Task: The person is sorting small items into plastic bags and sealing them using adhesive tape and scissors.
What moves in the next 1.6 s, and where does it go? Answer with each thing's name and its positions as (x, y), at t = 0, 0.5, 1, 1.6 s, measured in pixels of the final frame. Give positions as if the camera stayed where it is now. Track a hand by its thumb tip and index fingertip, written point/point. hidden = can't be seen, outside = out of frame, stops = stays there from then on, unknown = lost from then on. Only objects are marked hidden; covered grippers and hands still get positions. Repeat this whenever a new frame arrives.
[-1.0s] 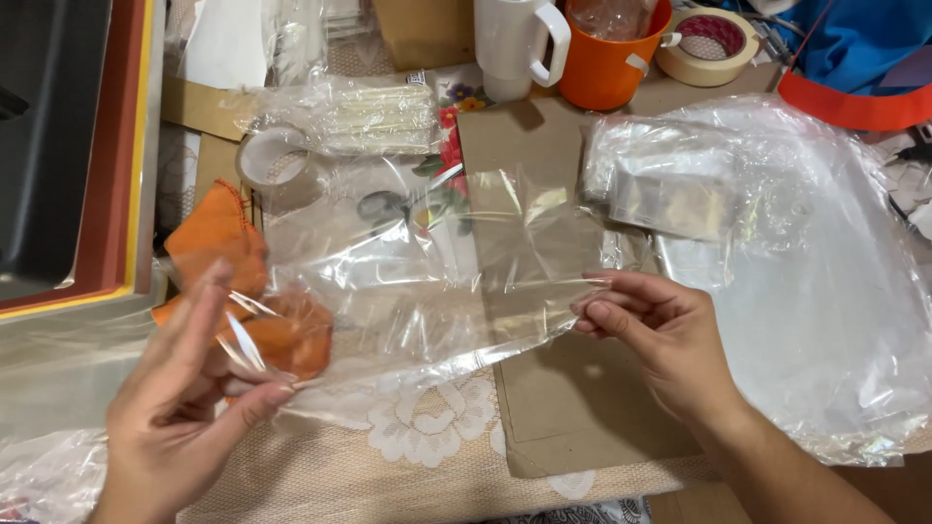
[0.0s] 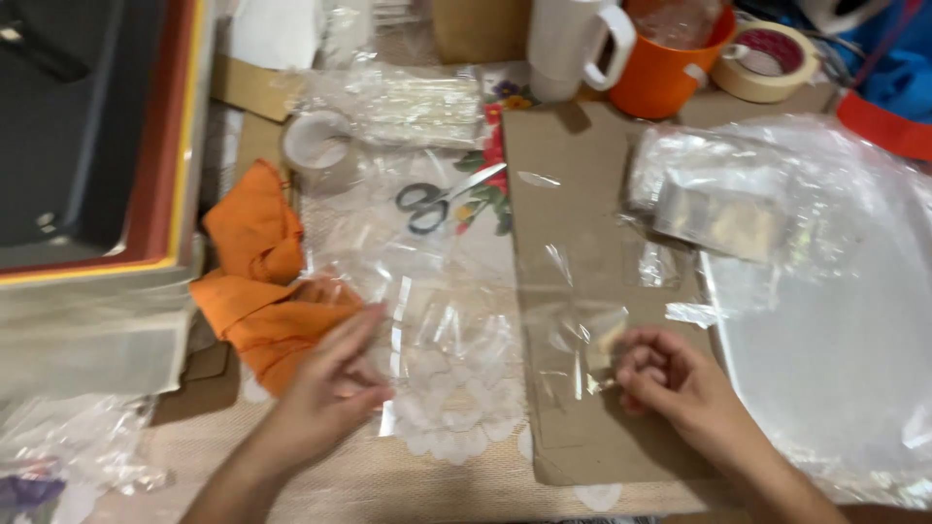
clear plastic bag: (376, 233) (395, 243) (357, 184) (449, 132)
left hand: (389, 394)/(380, 307) (358, 237)/(315, 214) (327, 169)/(321, 168) (367, 161)/(364, 148)
right hand: (626, 378)/(614, 347) (519, 302)/(522, 247) (386, 193)/(371, 77) (527, 58)/(523, 39)

